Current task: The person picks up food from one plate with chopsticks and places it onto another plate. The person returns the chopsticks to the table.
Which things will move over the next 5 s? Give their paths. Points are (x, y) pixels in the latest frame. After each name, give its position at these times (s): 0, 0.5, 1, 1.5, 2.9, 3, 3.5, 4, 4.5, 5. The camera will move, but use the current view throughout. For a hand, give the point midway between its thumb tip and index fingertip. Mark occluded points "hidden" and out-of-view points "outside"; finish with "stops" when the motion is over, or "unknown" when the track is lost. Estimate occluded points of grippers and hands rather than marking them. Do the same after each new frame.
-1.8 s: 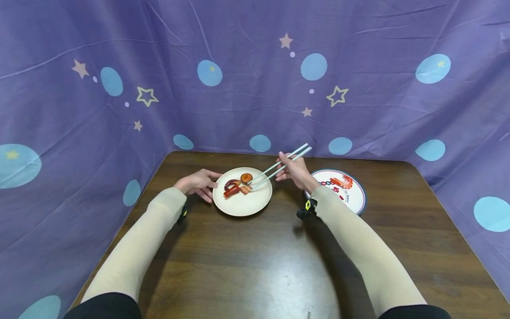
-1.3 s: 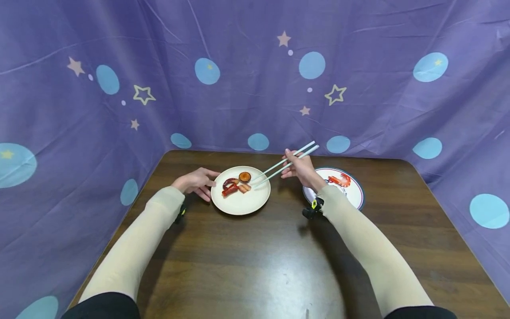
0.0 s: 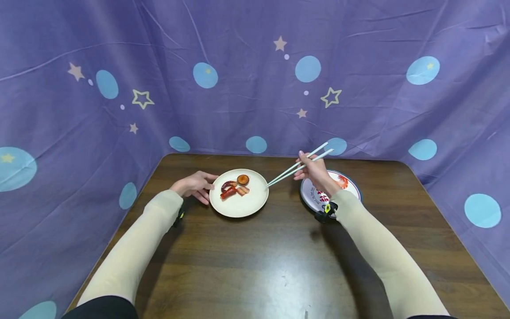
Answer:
pair of pale blue chopsticks: (300, 165) (305, 165) (314, 163) (327, 163) (368, 166) (371, 167) (380, 171) (378, 171) (366, 172) (366, 173)
red-orange shrimp: (342, 182) (342, 182) (342, 182) (342, 182) (342, 182) (342, 182) (342, 182) (338, 182) (330, 185) (330, 184)
right hand: (292, 157) (299, 156) (308, 154) (321, 155) (361, 158) (364, 160) (373, 163) (369, 163) (361, 163) (361, 163)

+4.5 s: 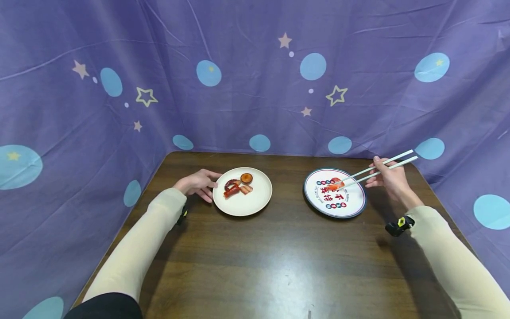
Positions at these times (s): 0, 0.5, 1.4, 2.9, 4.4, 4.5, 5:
pair of pale blue chopsticks: (371, 172) (371, 172) (368, 173) (361, 169) (347, 162) (346, 163) (338, 162)
red-orange shrimp: (335, 185) (335, 185) (332, 187) (326, 182) (313, 177) (312, 177) (303, 178)
right hand: (367, 163) (366, 162) (363, 165) (358, 159) (342, 154) (341, 154) (332, 153)

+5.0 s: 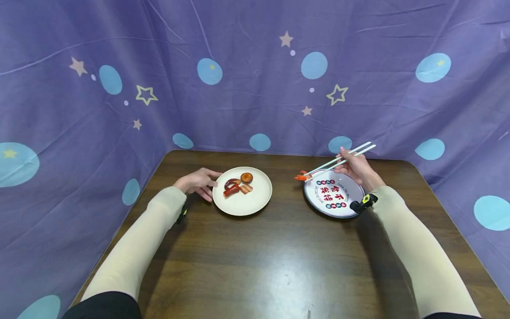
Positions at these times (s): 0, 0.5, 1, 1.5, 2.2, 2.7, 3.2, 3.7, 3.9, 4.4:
pair of pale blue chopsticks: (339, 161) (330, 160) (323, 159) (316, 158) (310, 159) (307, 159) (301, 160) (294, 163) (291, 164) (285, 169)
red-orange shrimp: (304, 177) (295, 176) (288, 176) (283, 177) (277, 178) (274, 178) (269, 179) (263, 182) (262, 185) (256, 192)
right hand: (333, 153) (324, 150) (317, 149) (309, 150) (304, 150) (301, 149) (296, 150) (288, 153) (286, 155) (278, 159)

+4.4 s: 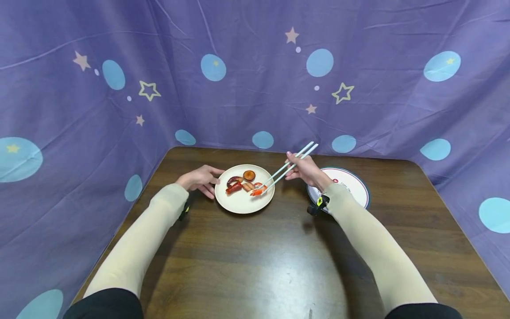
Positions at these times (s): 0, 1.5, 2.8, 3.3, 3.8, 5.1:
pair of pale blue chopsticks: (288, 167) (281, 172) (298, 170) (312, 172) (312, 179) (294, 218)
right hand: (281, 158) (270, 163) (290, 160) (303, 163) (298, 175) (287, 222)

